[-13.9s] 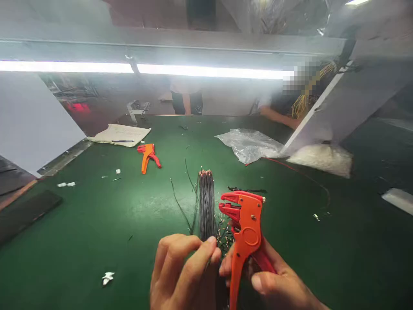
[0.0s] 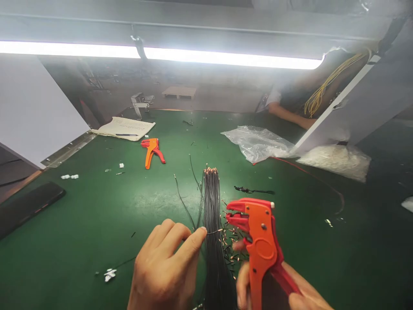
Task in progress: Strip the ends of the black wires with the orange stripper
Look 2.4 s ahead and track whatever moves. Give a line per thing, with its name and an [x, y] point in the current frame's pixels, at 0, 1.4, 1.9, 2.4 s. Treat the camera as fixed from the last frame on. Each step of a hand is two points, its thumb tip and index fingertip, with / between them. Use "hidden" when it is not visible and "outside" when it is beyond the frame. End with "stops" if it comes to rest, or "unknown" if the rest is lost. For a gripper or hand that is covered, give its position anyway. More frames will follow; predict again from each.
orange and red wire stripper: [261, 243] [289, 220] [269, 226] [272, 226]
right hand: [286, 304]/[235, 263] [262, 241]/[257, 240] [252, 264]/[240, 265] [286, 262]/[272, 205]

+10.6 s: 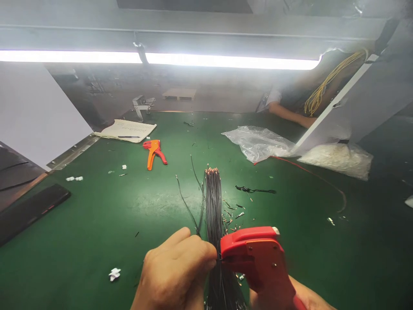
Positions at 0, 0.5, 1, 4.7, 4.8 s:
orange and red wire stripper: hidden hidden [266, 243] [247, 237] [247, 237]
single black wire: [216, 257] [218, 258] [216, 249] hidden [243, 270]
left hand: [195, 256]/[211, 278] [201, 251]/[211, 272] [201, 245]/[210, 257] [247, 295]/[251, 280] [241, 269]/[247, 250]

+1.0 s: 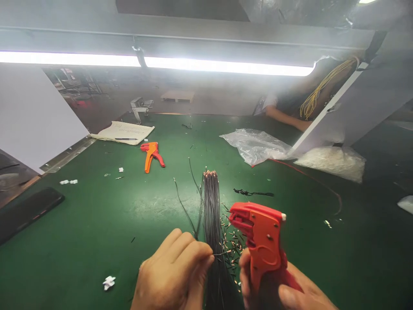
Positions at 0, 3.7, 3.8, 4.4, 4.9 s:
orange and red wire stripper: [265, 248] [246, 243] [246, 243] [247, 245] [247, 240]
single black wire: [214, 255] hidden [242, 276] [225, 252] [205, 239]
left hand: [200, 251]/[208, 263] [246, 303]/[250, 288] [240, 275]/[246, 256] [214, 256]/[224, 260] [196, 247]/[203, 250]
right hand: [282, 298]/[238, 270] [249, 274]/[251, 290] [253, 274]/[257, 292] [241, 267]/[238, 243] [258, 276]/[256, 233]

